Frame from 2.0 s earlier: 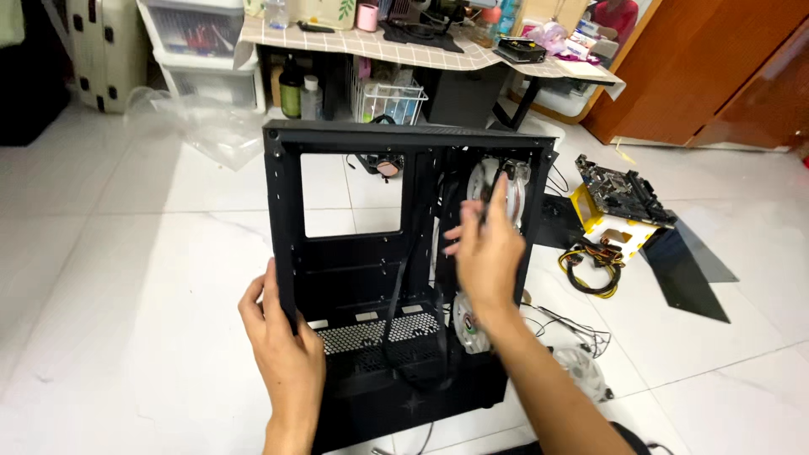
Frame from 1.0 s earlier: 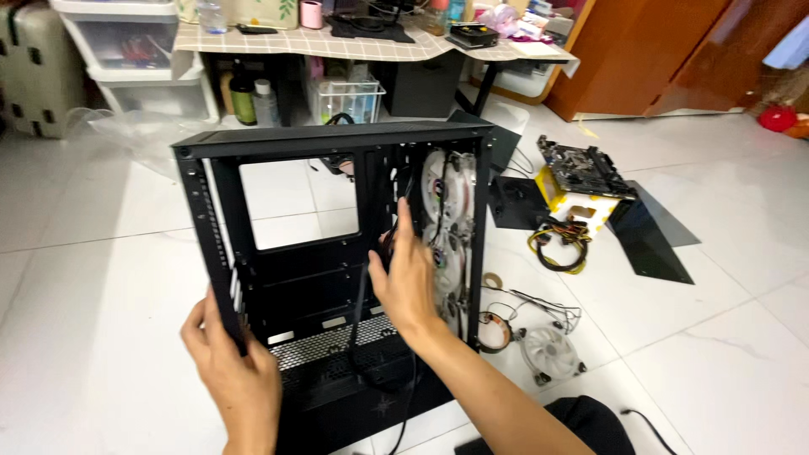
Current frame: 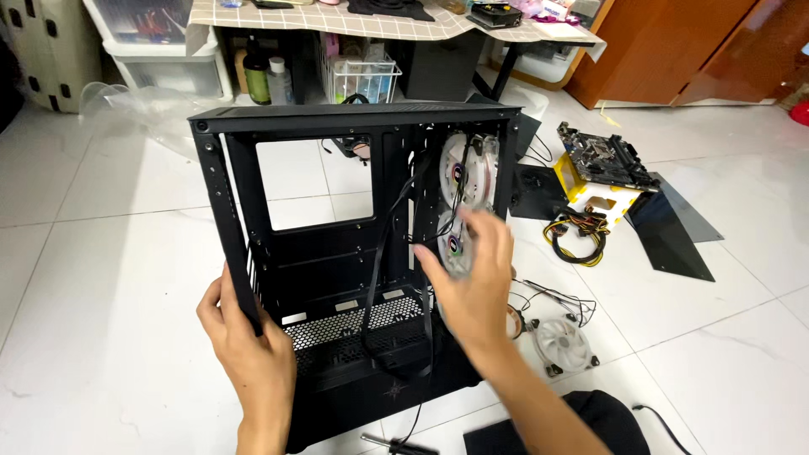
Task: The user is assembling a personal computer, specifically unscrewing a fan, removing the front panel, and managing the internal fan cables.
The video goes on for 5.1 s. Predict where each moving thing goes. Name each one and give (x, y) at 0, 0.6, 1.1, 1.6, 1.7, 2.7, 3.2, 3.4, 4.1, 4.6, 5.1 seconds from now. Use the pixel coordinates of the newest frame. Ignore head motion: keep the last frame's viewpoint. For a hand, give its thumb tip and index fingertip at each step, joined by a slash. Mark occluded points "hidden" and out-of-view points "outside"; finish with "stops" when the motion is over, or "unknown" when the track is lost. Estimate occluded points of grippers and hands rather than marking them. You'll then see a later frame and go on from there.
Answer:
thin black fan cable: (453, 209) (448, 213) (473, 176) (469, 160) (466, 152) (445, 194) (445, 194) (445, 194) (445, 194) (451, 185) (459, 172)
right hand: (421, 248)/(457, 217) (420, 231)/(418, 212) (432, 144)/(452, 132) (444, 141)/(441, 135) (442, 132)/(439, 132) (440, 224)/(455, 223) (463, 203)/(444, 151) (454, 167)/(442, 148) (417, 184)/(436, 157) (425, 190)/(431, 184) (433, 149)/(446, 163)

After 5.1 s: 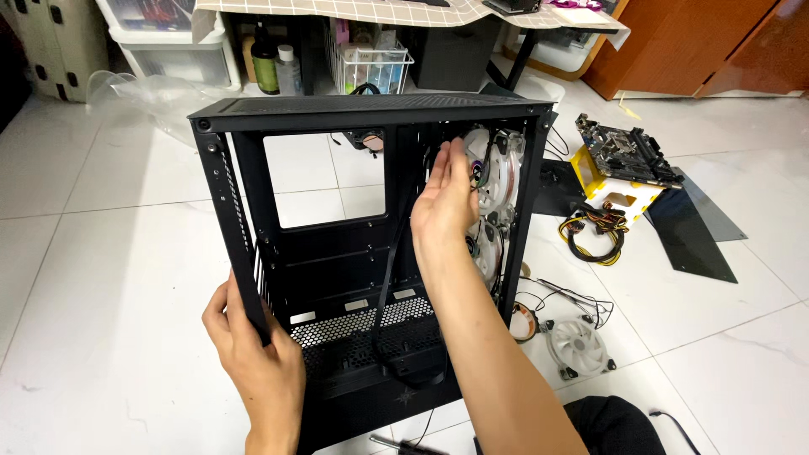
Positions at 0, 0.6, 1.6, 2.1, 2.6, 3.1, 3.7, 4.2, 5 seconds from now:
flat black cable bundle: (383, 293) (383, 293) (383, 293) (383, 293) (383, 293) (384, 283) (486, 283) (540, 298) (496, 341)
thin black fan cable: (480, 171) (481, 142) (468, 134) (475, 134) (468, 134) (480, 138) stops
left hand: (259, 313)/(234, 268) (262, 322)/(231, 269) (261, 316)/(233, 271) (262, 321)/(233, 274) (260, 323)/(232, 273) (260, 324)/(231, 274) (265, 327)/(237, 274) (254, 323)/(231, 277) (261, 331)/(238, 290)
right hand: (452, 146)/(465, 160) (450, 127)/(456, 136) (457, 131)/(440, 152) (448, 133)/(439, 144) (446, 138)/(441, 155) (394, 193)/(446, 161) (490, 333)/(467, 328) (635, 445)/(626, 418) (562, 413)/(551, 388)

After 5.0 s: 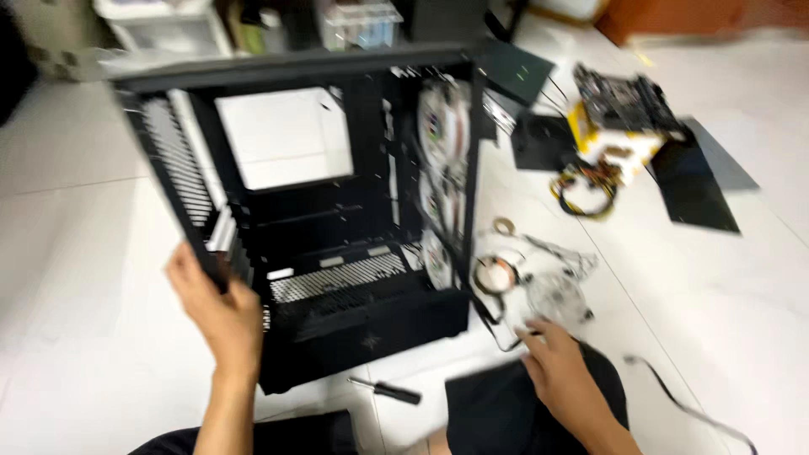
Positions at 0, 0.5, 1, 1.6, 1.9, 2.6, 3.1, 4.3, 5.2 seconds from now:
black PC case: (326, 221) (328, 202) (320, 212) (328, 219) (331, 216) (331, 215) (331, 215) (321, 217) (319, 217)
flat black cable bundle: (470, 291) (450, 263) (482, 280) (357, 223) (360, 219) (357, 195) (337, 195) (354, 178) (336, 171)
left hand: (221, 274)/(194, 236) (223, 260)/(202, 229) (218, 262)/(196, 236) (220, 273)/(184, 223) (221, 268)/(184, 222) (220, 266)/(182, 221) (219, 266)/(182, 221) (216, 273)/(182, 226) (213, 263)/(186, 229)
right hand: (525, 353)/(516, 331) (529, 315)/(501, 312) (550, 299)/(603, 274) (447, 184)/(411, 203) (425, 166)/(420, 161) (417, 125)/(414, 104) (415, 109)/(427, 88) (391, 115)/(392, 92) (387, 95)/(376, 103)

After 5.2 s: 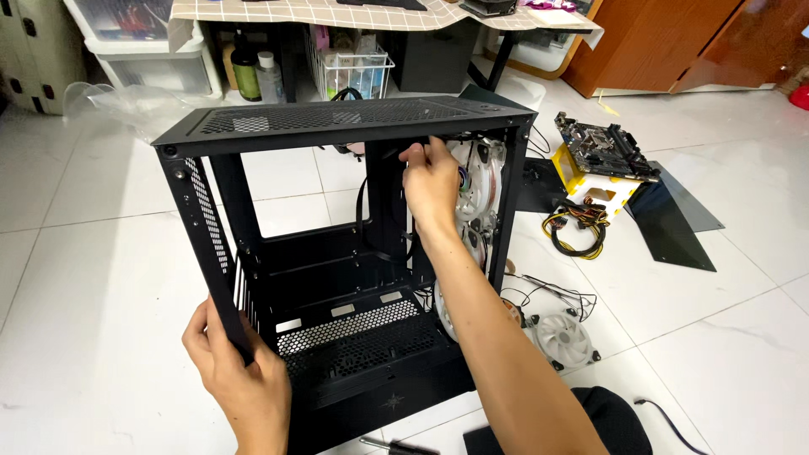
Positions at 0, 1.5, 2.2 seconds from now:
flat black cable bundle: (382, 227) (399, 222) (399, 225)
right hand: (418, 149)/(407, 156) (419, 179)/(410, 187) (424, 165)/(404, 172)

